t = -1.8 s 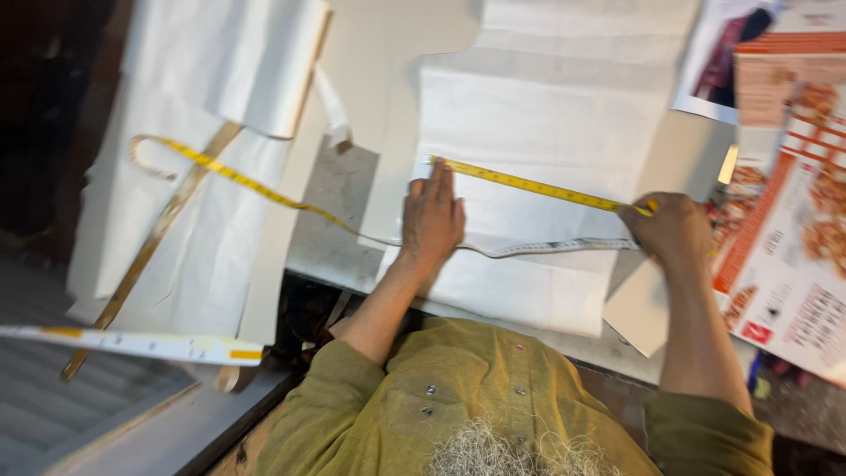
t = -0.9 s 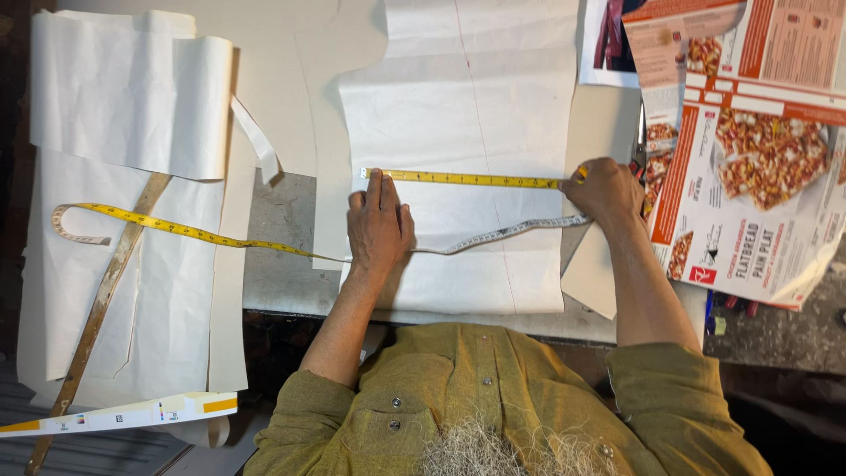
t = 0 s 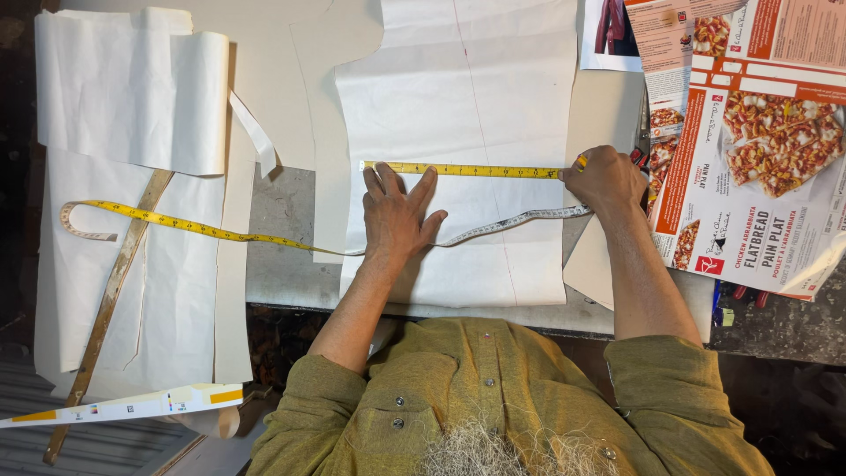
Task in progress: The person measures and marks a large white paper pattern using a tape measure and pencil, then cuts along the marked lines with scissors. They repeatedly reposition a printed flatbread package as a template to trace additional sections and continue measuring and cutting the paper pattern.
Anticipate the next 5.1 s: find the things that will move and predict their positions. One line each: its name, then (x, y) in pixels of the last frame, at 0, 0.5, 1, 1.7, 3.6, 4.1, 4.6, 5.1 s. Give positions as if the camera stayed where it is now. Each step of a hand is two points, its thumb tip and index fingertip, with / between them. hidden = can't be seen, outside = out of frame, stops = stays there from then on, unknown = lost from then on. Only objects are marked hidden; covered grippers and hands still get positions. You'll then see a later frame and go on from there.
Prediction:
yellow tape measure: (452, 242) (453, 242) (414, 214) (400, 224) (360, 208) (350, 207) (353, 208) (361, 209)
printed flatbread package template: (769, 116) (769, 116) (769, 116) (769, 116) (747, 109) (760, 113) (774, 118) (791, 123)
yellow pencils: (582, 161) (581, 162) (548, 169) (502, 276) hidden hidden hidden hidden
left hand: (443, 212)/(430, 168) (446, 214)/(431, 170) (400, 185)/(381, 143) (399, 182)/(371, 121) (453, 246)/(445, 212) (436, 241)/(428, 217) (415, 232)/(410, 214) (439, 208)/(442, 182)
right hand: (563, 178)/(584, 171) (563, 178)/(584, 172) (523, 174)/(537, 172) (473, 289)/(470, 278) (798, 229)/(792, 228) unknown

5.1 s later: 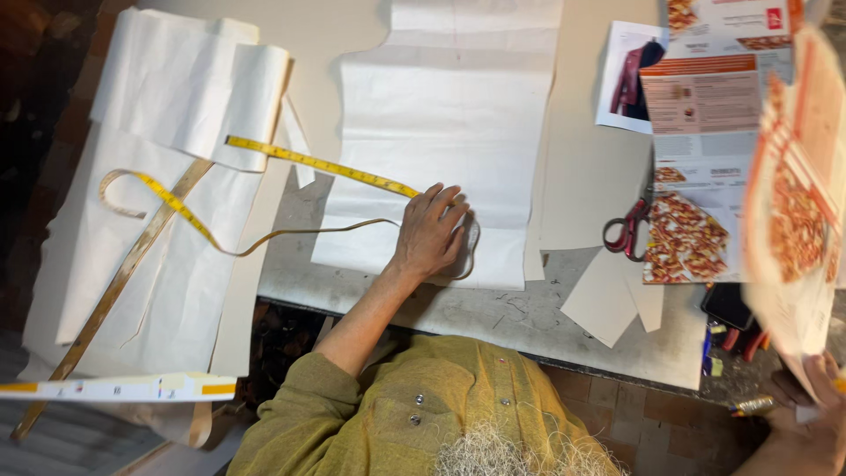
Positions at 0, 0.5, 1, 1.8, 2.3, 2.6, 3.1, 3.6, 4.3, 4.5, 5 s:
yellow tape measure: (386, 221) (398, 226) (380, 217) (283, 228) stops
printed flatbread package template: (791, 192) (815, 226) outside (589, 77) (465, 123) (467, 119) stops
yellow pencils: hidden outside (815, 339) (636, 262) (538, 275) (531, 296) (527, 300) (518, 311) (511, 315) stops
left hand: (459, 229)/(465, 205) (561, 250)/(561, 246) (448, 233)/(452, 206) (354, 160)/(362, 148) (408, 166)/(400, 128) (407, 166)/(400, 131) (410, 158)/(405, 119) (401, 161)/(397, 121) stops
right hand: (818, 355)/(811, 343) outside outside (612, 240)/(613, 221) (518, 268)/(536, 250) (509, 292)/(526, 265) (505, 293)/(523, 268) (505, 298)/(514, 279) (503, 304)/(506, 282) stops

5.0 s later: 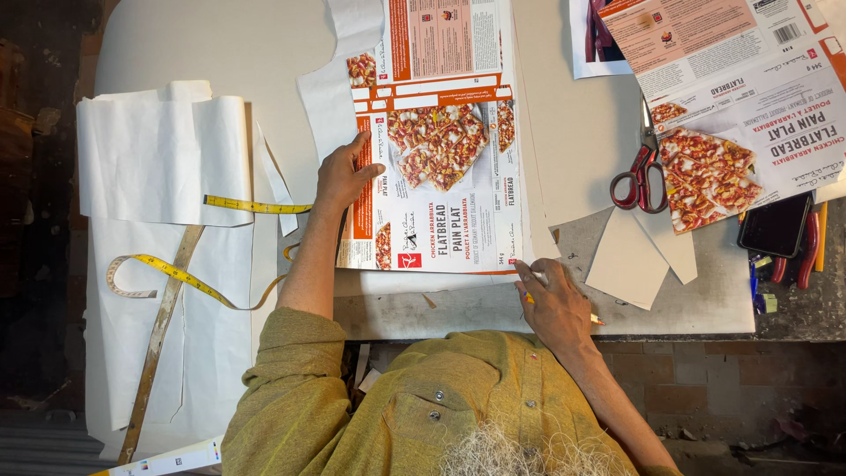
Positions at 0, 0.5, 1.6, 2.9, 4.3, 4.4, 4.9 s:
yellow pencils: (530, 299) (532, 306) (533, 305) (537, 302) (560, 245) (554, 247) (559, 261)
left hand: (384, 170)/(365, 132) (385, 171)/(365, 134) (383, 173)/(365, 133) (409, 168)/(400, 137) (518, 254)/(518, 174) stops
right hand: (519, 289)/(519, 266) (525, 299)/(521, 273) (527, 297)/(522, 273) (529, 293)/(524, 272) (559, 241)/(554, 229) (554, 248)/(549, 235) (553, 260)/(552, 245)

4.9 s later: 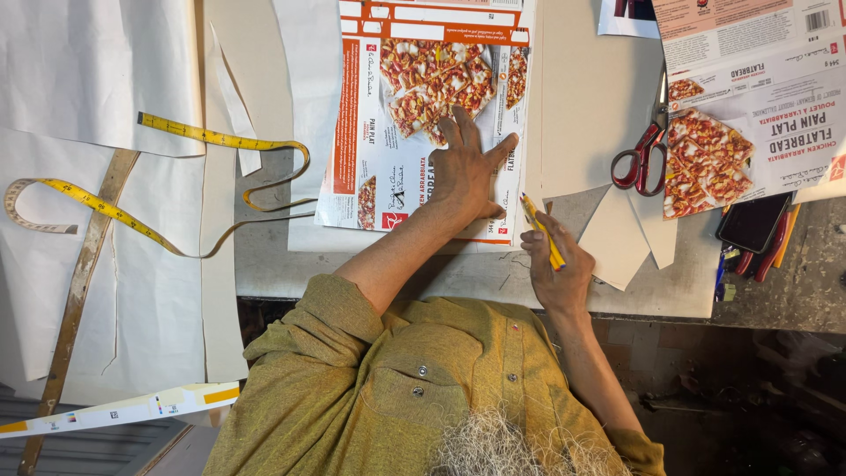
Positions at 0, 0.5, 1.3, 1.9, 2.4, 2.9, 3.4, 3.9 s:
printed flatbread package template: (434, 59) (434, 59) (434, 59) (435, 64) (473, 33) outside (682, 40) (682, 40)
yellow pencils: (543, 233) (540, 149) (554, 31) (582, 156) (602, 153) (840, 68) outside (572, 236)
left hand: (500, 221)/(512, 132) (497, 218)/(511, 141) (484, 178)/(512, 58) (409, 157)/(373, 101) (376, 88)/(367, 58) (465, 196)/(468, 180) (441, 237)/(447, 221) (476, 236)/(487, 221)
right hand: (539, 231)/(538, 215) (532, 147)/(539, 128) (548, 26)/(548, 10) (564, 163)/(566, 134) (558, 158)/(586, 125) (775, 72)/(815, 35) outside/(845, 108) (560, 235)/(557, 225)

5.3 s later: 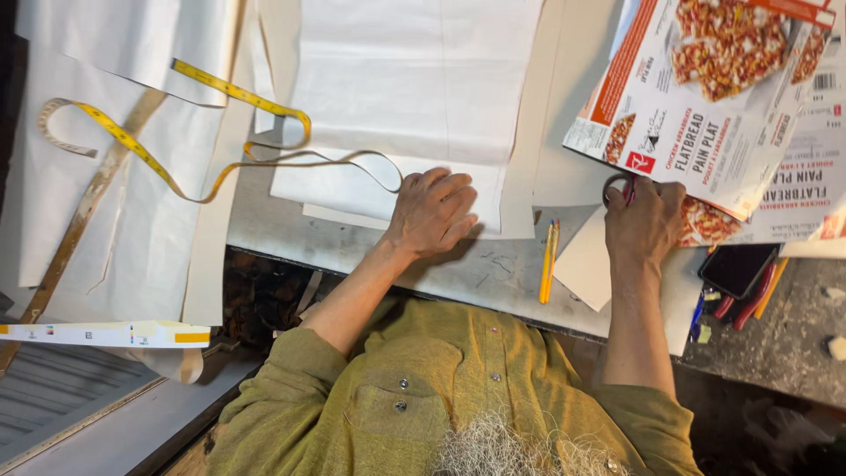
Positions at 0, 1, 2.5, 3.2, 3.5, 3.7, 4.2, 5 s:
large white paper pattern: (412, 73) (402, 70) (395, 102) (395, 102) (395, 102) (395, 102) (403, 89) (419, 92)
red-handled scissors: (621, 189) (528, 265) (526, 258) (523, 256) (523, 255) (521, 255) (514, 248) (510, 237)
left hand: (470, 216)/(472, 187) (501, 157)/(480, 97) (506, 165)/(479, 99) (506, 165)/(479, 99) (507, 164)/(480, 99) (506, 175)/(491, 115) (493, 204)/(496, 192) (498, 219)/(501, 210)
right hand: (613, 194)/(638, 184) (564, 300)/(541, 322) (524, 292)/(527, 312) (520, 290)/(528, 313) (516, 286)/(526, 310) (516, 287)/(525, 312) (526, 282)/(517, 304) (501, 266)/(500, 286)

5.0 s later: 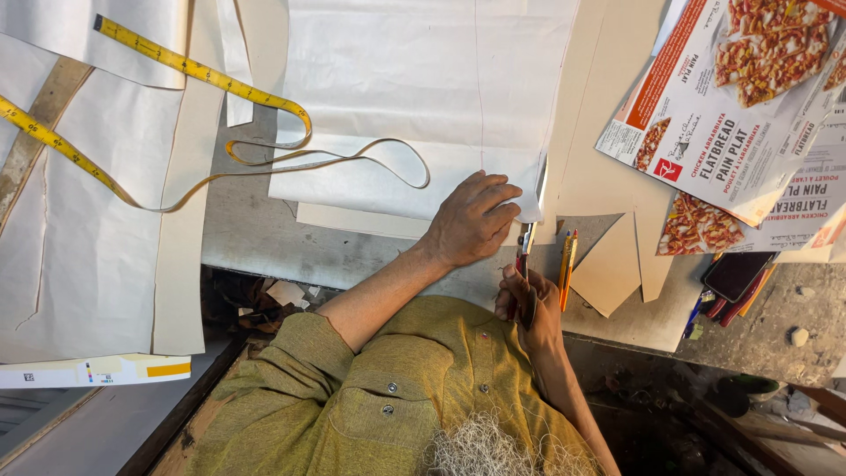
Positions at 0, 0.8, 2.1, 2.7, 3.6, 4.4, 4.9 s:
large white paper pattern: (426, 69) (432, 74) (437, 53) (442, 43) stops
red-handled scissors: (525, 242) (525, 246) (544, 184) (541, 189) (547, 172) (563, 132) (570, 102)
left hand: (508, 218)/(513, 210) (510, 236)/(514, 225) (502, 148)/(508, 103) (517, 127)/(517, 76) (519, 131)/(518, 76) (520, 130)/(511, 72) (520, 135)/(510, 71)
right hand: (511, 269)/(505, 286) (511, 262)/(510, 280) (539, 194)/(513, 233) (530, 206)/(521, 237) (534, 190)/(522, 220) (551, 140)/(545, 187) (559, 108)/(549, 163)

